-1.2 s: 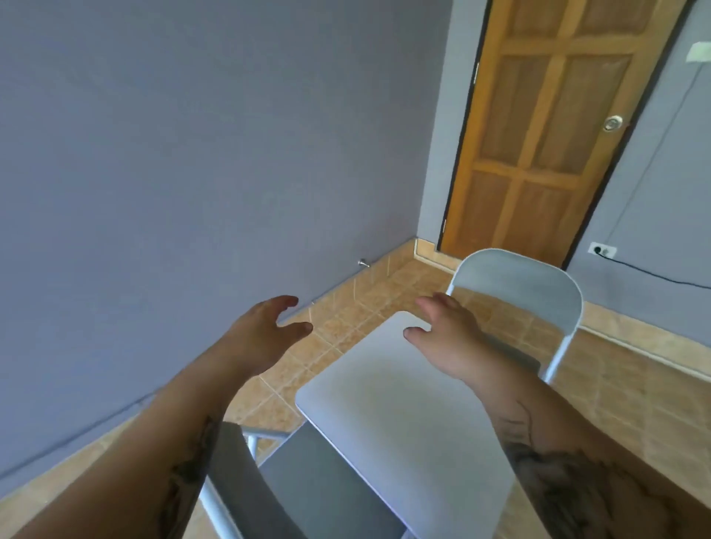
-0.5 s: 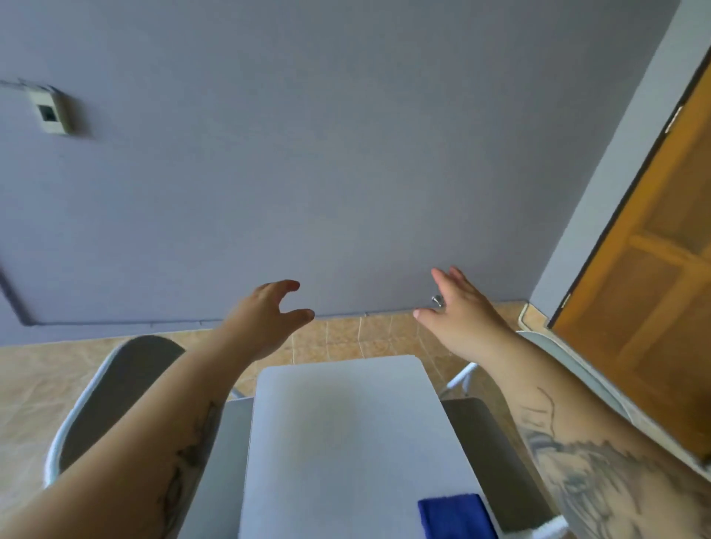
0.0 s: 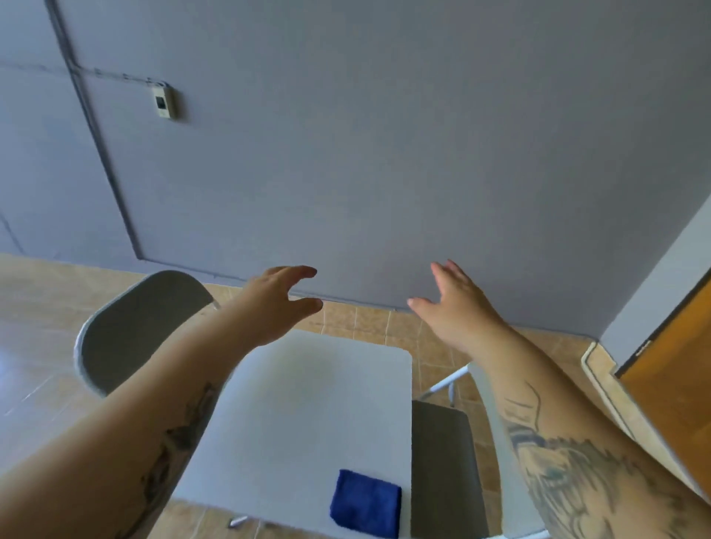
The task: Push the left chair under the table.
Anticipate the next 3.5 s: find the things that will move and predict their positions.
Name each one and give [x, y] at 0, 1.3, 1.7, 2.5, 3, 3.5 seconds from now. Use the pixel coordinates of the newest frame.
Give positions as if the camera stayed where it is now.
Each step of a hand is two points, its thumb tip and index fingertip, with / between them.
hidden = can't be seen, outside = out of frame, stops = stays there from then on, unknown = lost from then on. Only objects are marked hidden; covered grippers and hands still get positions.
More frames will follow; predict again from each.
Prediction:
grey metal folding chair: [467, 461] [467, 461] [476, 440] [462, 449] stops
left hand: [321, 302]/[315, 269] [574, 386]/[538, 367] [592, 437]/[544, 428] [570, 480]/[537, 447] [565, 477]/[533, 445] [580, 471]/[534, 445]
right hand: [410, 292]/[436, 257] [580, 332]/[550, 307] [538, 347]/[516, 356] [528, 372]/[510, 368] [526, 371]/[511, 369] [538, 367]/[515, 367]

